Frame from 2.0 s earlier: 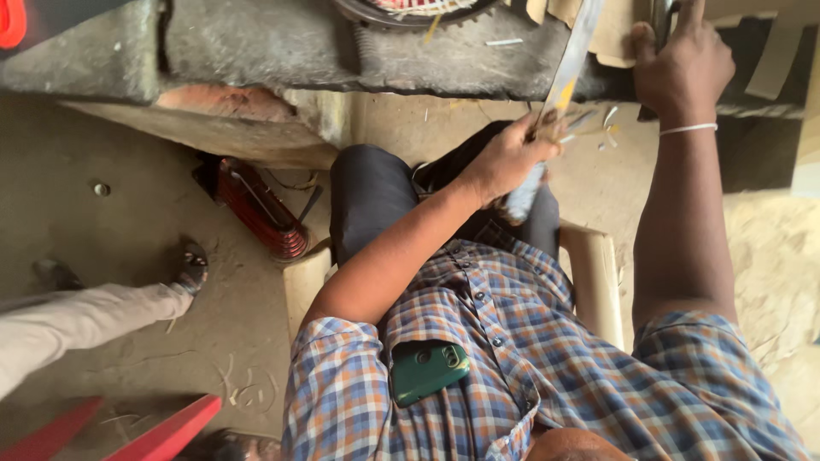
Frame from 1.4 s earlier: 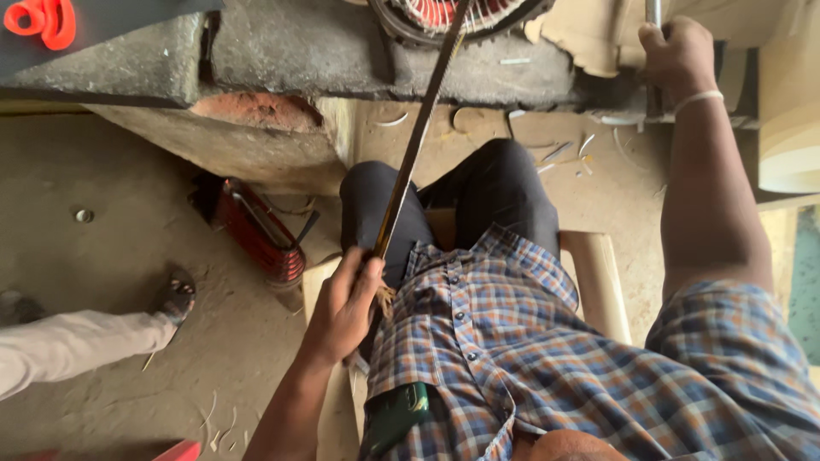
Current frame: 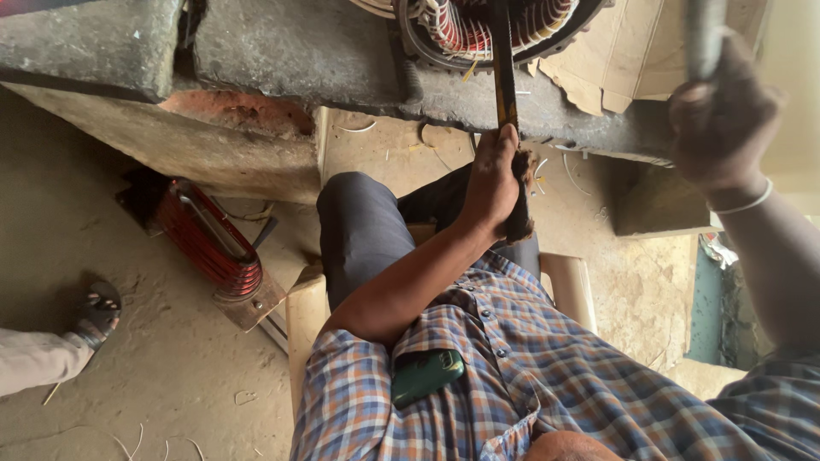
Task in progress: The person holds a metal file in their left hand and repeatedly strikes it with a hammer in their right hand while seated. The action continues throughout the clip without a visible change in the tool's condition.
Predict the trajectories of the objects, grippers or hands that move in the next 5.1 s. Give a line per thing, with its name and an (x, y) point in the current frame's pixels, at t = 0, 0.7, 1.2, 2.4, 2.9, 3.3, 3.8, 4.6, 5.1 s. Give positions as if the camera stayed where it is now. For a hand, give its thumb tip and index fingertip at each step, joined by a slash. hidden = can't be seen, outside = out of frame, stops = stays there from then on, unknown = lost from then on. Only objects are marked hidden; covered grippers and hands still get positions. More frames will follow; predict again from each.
long flat serrated metal file: (505, 83) (509, 76) (514, 77) (511, 104) (508, 101) (509, 104) (507, 82) (529, 95) (511, 98)
metal-handled hammer: (703, 36) (629, 34) (722, 29) hidden hidden hidden (691, 35) (687, 37) (628, 50)
left hand: (508, 129)/(518, 144) (506, 108)/(522, 131) (510, 106)/(530, 125) (508, 149)/(524, 165) (510, 139)/(519, 159) (506, 137)/(522, 170) (503, 108)/(523, 140) (530, 135)/(543, 148) (517, 136)/(523, 145)
right hand: (688, 85)/(694, 50) (650, 83)/(661, 43) (675, 67)/(680, 45) (667, 87)/(673, 61) (668, 63)/(669, 16) (631, 91)/(633, 71) (663, 61)/(650, 57) (692, 64)/(701, 11) (642, 88)/(654, 47)

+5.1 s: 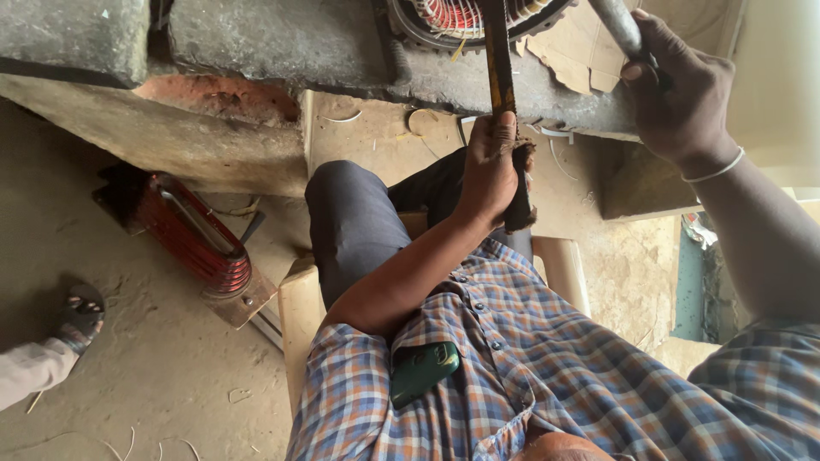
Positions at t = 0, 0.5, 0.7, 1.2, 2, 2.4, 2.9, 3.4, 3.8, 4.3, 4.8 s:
long flat serrated metal file: (501, 77) (497, 81) (496, 82) (486, 84) (488, 75) (490, 74) (490, 70) (490, 82) (503, 87) (492, 94) (489, 95)
metal-handled hammer: (618, 23) (632, 25) (642, 23) (634, 23) (609, 27) (569, 28) (622, 25) (653, 26) (604, 36) (583, 44) (605, 45)
left hand: (508, 116)/(514, 126) (508, 117)/(513, 130) (499, 121)/(509, 136) (479, 124)/(499, 136) (473, 103)/(506, 104) (482, 97)/(506, 112) (482, 88)/(503, 112) (481, 114)/(506, 127) (505, 128)/(512, 140) (503, 139)/(504, 146) (496, 138)/(502, 147)
right hand: (632, 62)/(644, 18) (639, 54)/(650, 7) (650, 47)/(659, 11) (641, 48)/(643, 46) (631, 61)/(624, 52) (609, 62)/(600, 37) (648, 53)/(631, 50) (621, 47)/(620, 23) (616, 71)/(619, 30) (602, 87)/(603, 49) (616, 76)/(624, 42)

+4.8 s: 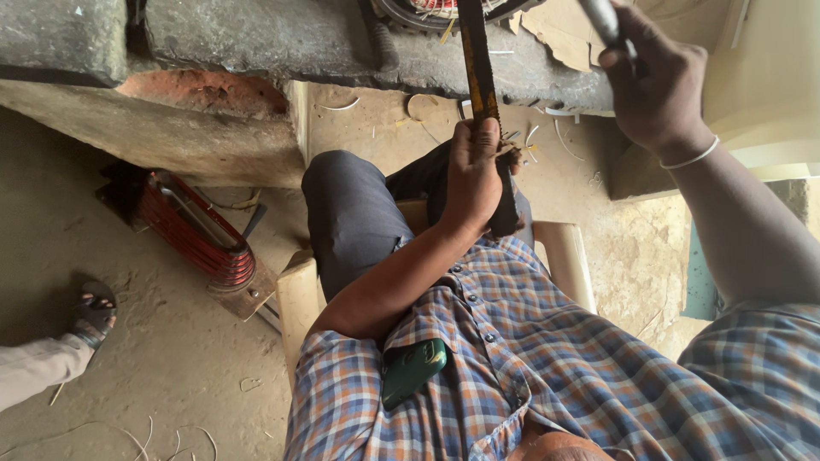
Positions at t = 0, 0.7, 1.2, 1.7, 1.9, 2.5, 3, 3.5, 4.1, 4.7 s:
long flat serrated metal file: (480, 77) (469, 80) (468, 70) (472, 59) (478, 58) (485, 58) (477, 59) (472, 54) (472, 71) (470, 73)
metal-handled hammer: (601, 18) (614, 22) (605, 18) (513, 29) (624, 9) (661, 17) (641, 26) (523, 32) (624, 23) (581, 42)
left hand: (489, 122)/(497, 131) (464, 124)/(484, 136) (459, 107)/(483, 119) (469, 95)/(485, 104) (472, 86)/(489, 96) (486, 89)/(498, 104) (477, 93)/(491, 107) (463, 78)/(489, 91) (475, 114)/(485, 114) (474, 111)/(481, 124)
right hand: (614, 51)/(621, 14) (601, 47)/(601, 33) (583, 60)/(581, 39) (554, 81)/(551, 51) (629, 39)/(620, 19) (644, 27)/(643, 24) (635, 39)/(646, 8) (565, 84)/(561, 51) (620, 41)/(616, 27) (577, 82)/(590, 42)

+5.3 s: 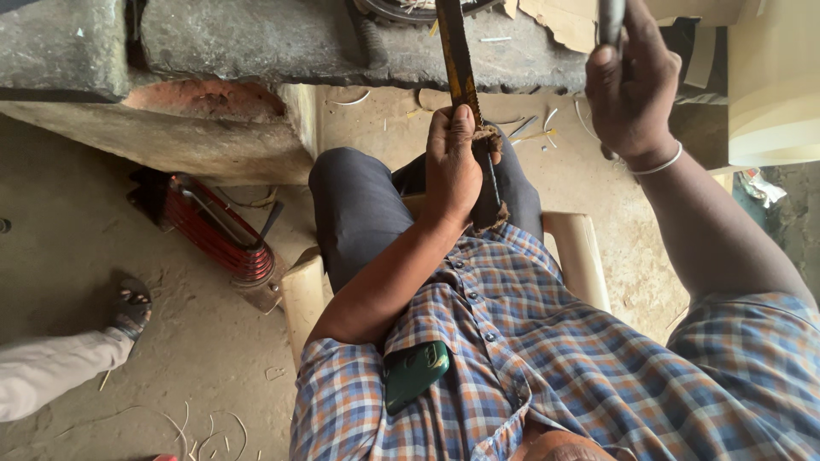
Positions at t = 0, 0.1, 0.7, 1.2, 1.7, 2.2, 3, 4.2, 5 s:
long flat serrated metal file: (460, 70) (458, 69) (449, 79) (450, 83) (451, 51) (454, 43) (461, 85) (446, 75) (447, 94)
metal-handled hammer: (611, 20) (620, 17) (500, 34) (602, 27) (559, 14) (583, 13) (576, 20) (644, 24) (531, 40)
left hand: (461, 107)/(478, 119) (459, 108)/(475, 118) (448, 125)/(461, 138) (447, 124)/(466, 140) (447, 85)/(467, 99) (450, 71)/(468, 83) (462, 135)/(478, 144) (448, 117)/(465, 128) (447, 141)/(462, 150)
right hand: (599, 47)/outside (608, 51)/outside (536, 79)/(537, 45) (600, 48)/(614, 3) (567, 52)/(572, 14) (584, 50)/(588, 10) (578, 53)/(586, 19) (624, 62)/outside (538, 82)/(546, 42)

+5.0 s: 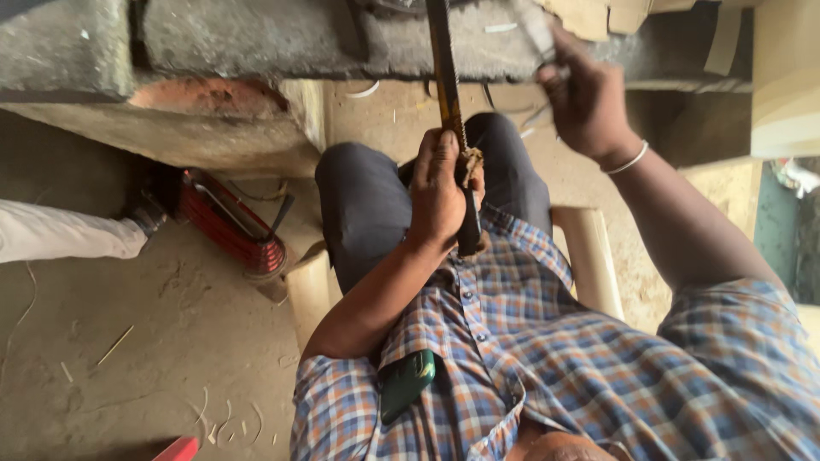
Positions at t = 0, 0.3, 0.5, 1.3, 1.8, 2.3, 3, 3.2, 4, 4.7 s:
long flat serrated metal file: (447, 87) (457, 91) (445, 92) (443, 94) (440, 48) (441, 41) (397, 90) (394, 82) (437, 79) (442, 85)
metal-handled hammer: (536, 28) (577, 35) (562, 40) (576, 43) (503, 20) (548, 21) (549, 93) (553, 104) (534, 104) (515, 105)
left hand: (447, 136)/(463, 144) (453, 136)/(470, 148) (444, 140)/(460, 152) (442, 138)/(455, 151) (434, 84)/(450, 94) (433, 76)/(454, 88) (382, 145)/(405, 160) (368, 138)/(402, 152) (431, 142)/(440, 137) (451, 148)/(454, 150)
right hand: (543, 72)/(551, 30) (573, 73)/(586, 26) (562, 77)/(578, 34) (574, 74)/(592, 27) (525, 71)/(533, 33) (556, 61)/(565, 21) (547, 124)/(524, 116) (553, 132)/(528, 126) (540, 130)/(514, 128) (521, 130)/(519, 91)

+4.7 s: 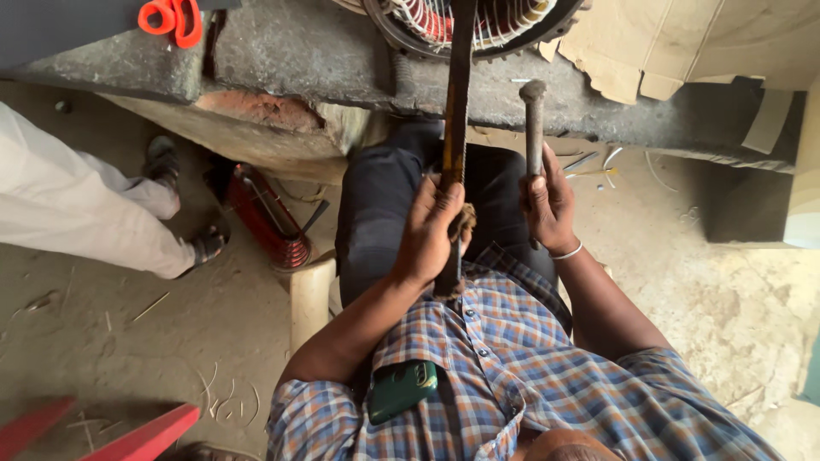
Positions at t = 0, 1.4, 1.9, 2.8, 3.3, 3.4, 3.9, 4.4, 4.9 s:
long flat serrated metal file: (456, 128) (460, 76) (475, 118) (457, 118) (451, 118) (451, 119) (450, 133) (458, 159) (442, 148)
metal-handled hammer: (534, 154) (552, 87) (545, 127) (562, 134) (640, 101) (639, 101) (576, 87) (559, 111) (554, 113)
left hand: (456, 186)/(460, 189) (457, 112)/(467, 125) (472, 171)/(476, 182) (458, 166)/(466, 174) (445, 164)/(462, 172) (444, 165)/(460, 172) (443, 178)/(456, 181) (449, 212)/(455, 219) (434, 199)/(448, 206)
right hand: (536, 179)/(542, 141) (547, 115)/(563, 66) (544, 161)/(558, 119) (542, 141)/(566, 94) (610, 145)/(665, 95) (615, 142)/(669, 90) (567, 118)/(593, 68) (555, 141)/(575, 94) (552, 148)/(577, 101)

